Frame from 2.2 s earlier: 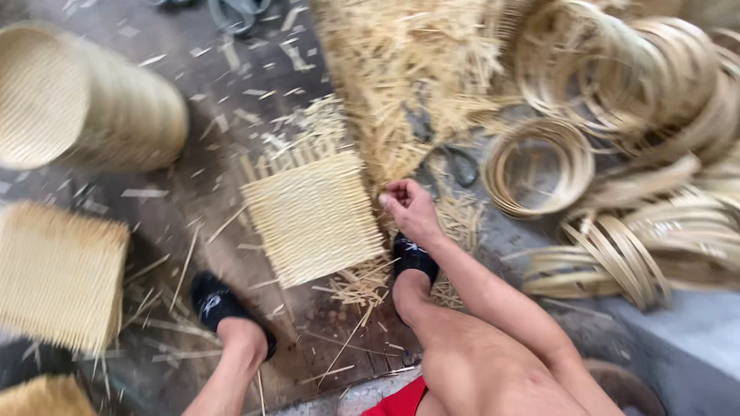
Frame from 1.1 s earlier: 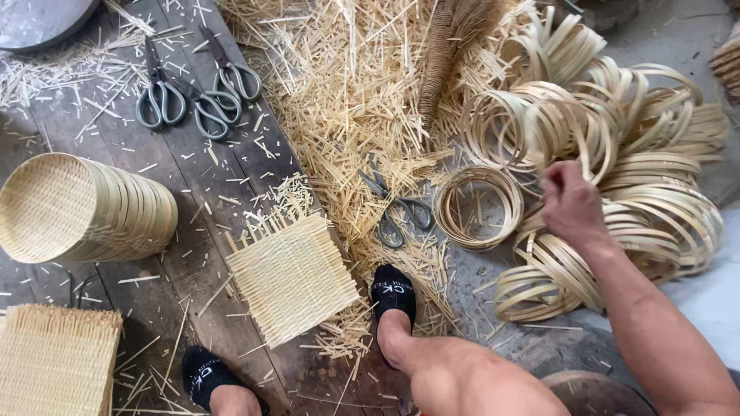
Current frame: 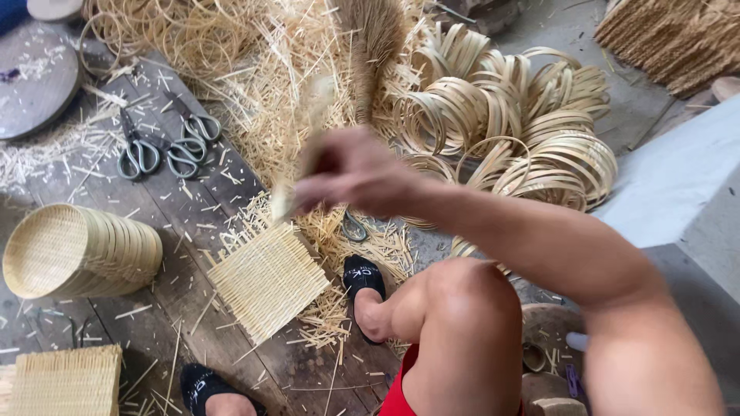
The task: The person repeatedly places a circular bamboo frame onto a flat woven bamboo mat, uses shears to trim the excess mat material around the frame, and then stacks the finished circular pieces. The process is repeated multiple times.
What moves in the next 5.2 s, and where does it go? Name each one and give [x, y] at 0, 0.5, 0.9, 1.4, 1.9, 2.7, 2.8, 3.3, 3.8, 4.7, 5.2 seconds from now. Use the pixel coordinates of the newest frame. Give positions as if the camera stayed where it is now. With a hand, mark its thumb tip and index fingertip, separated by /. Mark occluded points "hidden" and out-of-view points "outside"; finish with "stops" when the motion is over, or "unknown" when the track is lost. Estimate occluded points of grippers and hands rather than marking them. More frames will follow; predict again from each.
bamboo ring frame: [303, 148] [263, 304] [287, 317] [255, 262] [280, 265] [281, 261] [279, 260] [285, 269] stops
left hand: [168, 325]/[161, 314] [176, 281]/[197, 264] [173, 268]/[217, 304] [171, 263]/[190, 259] [210, 247]/[216, 262] [211, 271]/[226, 281] [211, 276]/[227, 276] [246, 292]/[241, 293] stops
right hand: [303, 193]/[310, 187] [203, 279]/[194, 264] [215, 298]/[220, 290] [279, 191]/[273, 211] [269, 209]/[276, 227] [289, 203]/[290, 221] [285, 211]/[286, 220] [300, 240]/[301, 232] [303, 242]/[304, 235] [306, 244]/[311, 242] [305, 242]/[307, 235]

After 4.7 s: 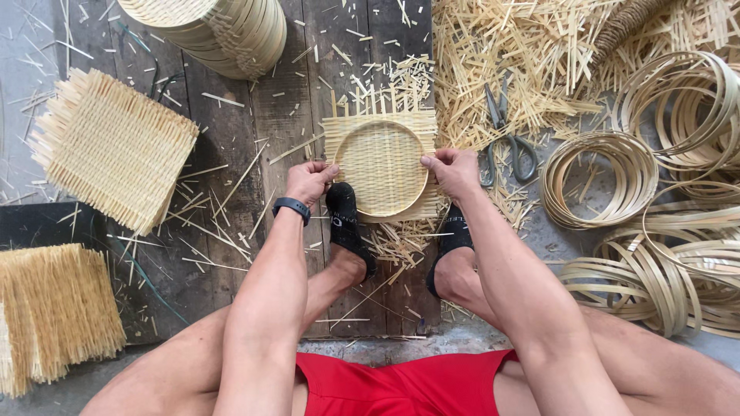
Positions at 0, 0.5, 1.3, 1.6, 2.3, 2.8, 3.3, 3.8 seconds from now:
woven bamboo mat: [380, 166] [380, 166] [396, 163] [386, 169] [391, 154] [377, 172] [379, 175] [381, 176]
bamboo ring frame: [380, 169] [382, 165] [396, 171] [388, 174] [391, 156] [377, 177] stops
metal shears: [503, 136] [503, 136] [503, 136] [503, 136] [503, 136] [493, 141] [494, 144] [517, 202]
left hand: [340, 163]/[336, 163] [338, 165]/[332, 164] [378, 129]/[381, 127] [377, 125]/[382, 123] [388, 150]/[371, 132] [367, 226]/[361, 213] [406, 196]/[377, 150] [404, 201]/[384, 151]
right hand: [423, 160]/[428, 160] [425, 159]/[430, 151] [365, 204]/[358, 169] [390, 135]/[391, 113] [541, 145]/[545, 142] [482, 172]/[510, 150] [489, 180]/[503, 165] [531, 213]/[541, 211]

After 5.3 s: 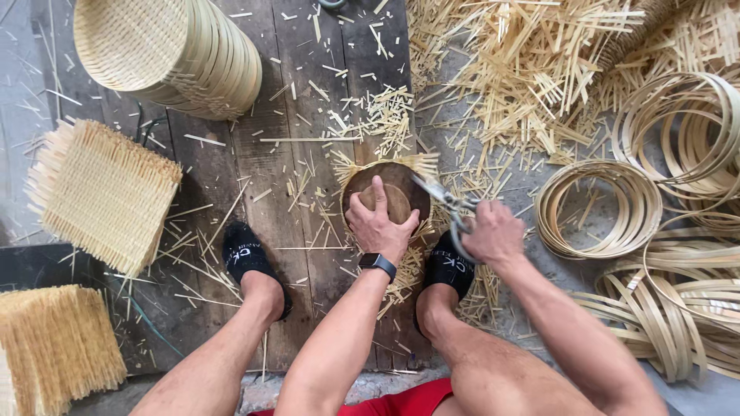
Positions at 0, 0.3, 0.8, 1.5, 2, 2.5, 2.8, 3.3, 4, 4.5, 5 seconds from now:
woven bamboo mat: [387, 194] [389, 195] [386, 206] [386, 206] [384, 208] [382, 204] [382, 206] [377, 203] [379, 207] stops
metal shears: [451, 208] [447, 197] [459, 188] [437, 180] [442, 186] [447, 184] [436, 181] [445, 183] [432, 179] [437, 184] [438, 196]
left hand: [416, 213]/[376, 173] [413, 218]/[383, 175] [397, 237]/[403, 185] [403, 228]/[383, 175] [391, 240]/[397, 183] [401, 227]/[373, 179] [407, 223]/[377, 176] [399, 238]/[379, 177] [402, 235]/[396, 184] [395, 247]/[408, 209] [395, 248]/[410, 211]
right hand: [467, 224]/[485, 216] [458, 202]/[486, 197] [483, 185]/[487, 183] [472, 181]/[475, 177] [472, 190]/[480, 184] [471, 188]/[480, 181] [454, 188]/[471, 180] [467, 185]/[479, 183] [455, 189]/[465, 177] [461, 187]/[470, 178] [456, 207]/[473, 191]

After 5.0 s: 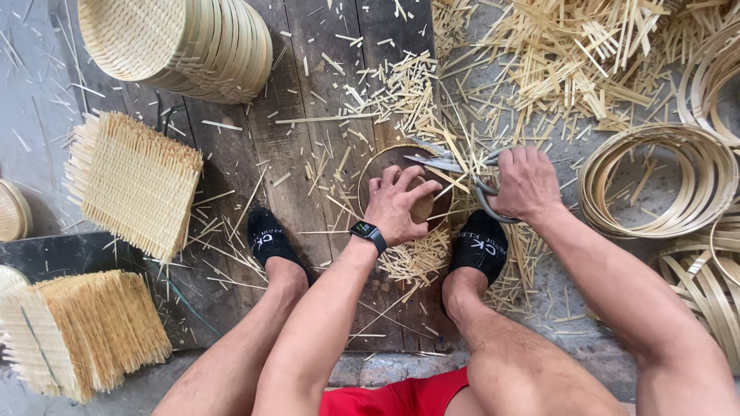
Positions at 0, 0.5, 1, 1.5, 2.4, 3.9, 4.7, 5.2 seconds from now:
woven bamboo mat: [406, 190] [408, 197] [413, 194] [418, 202] [408, 188] [364, 174] [305, 54] outside
bamboo ring frame: [406, 190] [408, 197] [413, 194] [418, 202] [408, 188] [364, 174] [305, 54] outside
round wooden mold: [406, 192] [408, 199] [413, 196] [418, 205] [408, 187] [471, 195] [474, 198] [468, 203]
metal shears: [468, 171] [463, 160] [528, 126] [532, 120] stops
left hand: [422, 229]/[437, 189] [409, 242]/[438, 207] [409, 172]/[379, 145] [405, 155]/[398, 154] [376, 208]/[372, 203] [319, 175]/[335, 174] [293, 134]/[301, 117] [167, 35]/[174, 30]
right hand: [489, 182]/[508, 163] [493, 164]/[507, 159] [513, 168]/[539, 151] [447, 176]/[452, 176] [452, 200]/[449, 198] [507, 209]/[479, 185] [505, 215]/[484, 197] [494, 217]/[480, 195]

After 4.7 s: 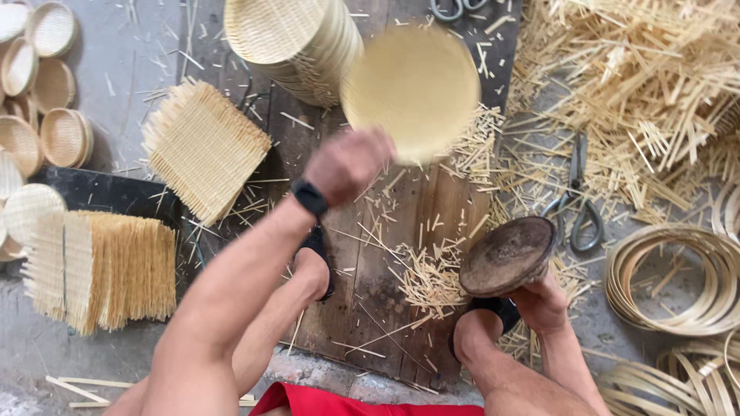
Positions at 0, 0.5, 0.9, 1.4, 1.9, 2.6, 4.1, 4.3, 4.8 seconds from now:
woven bamboo mat: [410, 95] outside [280, 2] [268, 14] stops
bamboo ring frame: [410, 95] outside [280, 2] [268, 14] stops
round wooden mold: [508, 257] [501, 260] [493, 255] [460, 208] [445, 208] hidden hidden hidden hidden
woven bamboo mat: [206, 149] [206, 149] [206, 149] [206, 149] [204, 136] [438, 214] stops
bamboo ring frame: hidden hidden hidden hidden hidden hidden outside [523, 253] [460, 246]
left hand: [367, 154]/[379, 142] [291, 47]/[298, 45] [291, 57]/[305, 56] [280, 82]/[266, 46] [236, 179]/[230, 178] [431, 279]/[439, 256] [453, 193]/[468, 195] [451, 180]/[470, 192] [395, 166]/[388, 193]
right hand: [531, 281]/[514, 258] [521, 280]/[510, 256] [524, 272]/[506, 251] [478, 226]/[476, 214] [465, 251]/[457, 262] [483, 224]/[487, 218] [685, 368]/[671, 359] [595, 322]/[604, 293] [525, 192]/[527, 231]

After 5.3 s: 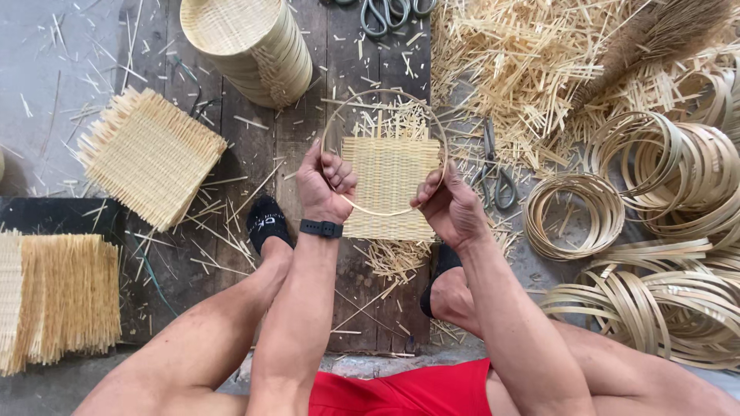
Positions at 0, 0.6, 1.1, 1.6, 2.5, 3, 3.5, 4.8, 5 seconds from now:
metal shears: [491, 170] [491, 170] [491, 170] [491, 170] [491, 170] [491, 170] [491, 170] [483, 178] [484, 183]
bamboo ring frame: [384, 153] [399, 191] [393, 181] [386, 197] [387, 199] [393, 196] [394, 198] [387, 197] [386, 195]
left hand: [314, 139]/[324, 161] [345, 149]/[352, 167] [343, 162]/[343, 163] [346, 191]/[341, 185] [349, 193]/[344, 189] [385, 163]/[386, 154] [388, 160]/[391, 157] [402, 211]/[367, 182] [407, 209]/[377, 170]
right hand: [455, 163]/[437, 181] [456, 146]/[444, 168] [437, 173]/[437, 166] [424, 190]/[430, 182] [424, 193]/[431, 187] [370, 231]/[372, 191] [382, 213]/[380, 184] [474, 205]/[497, 189] [473, 201]/[471, 198]

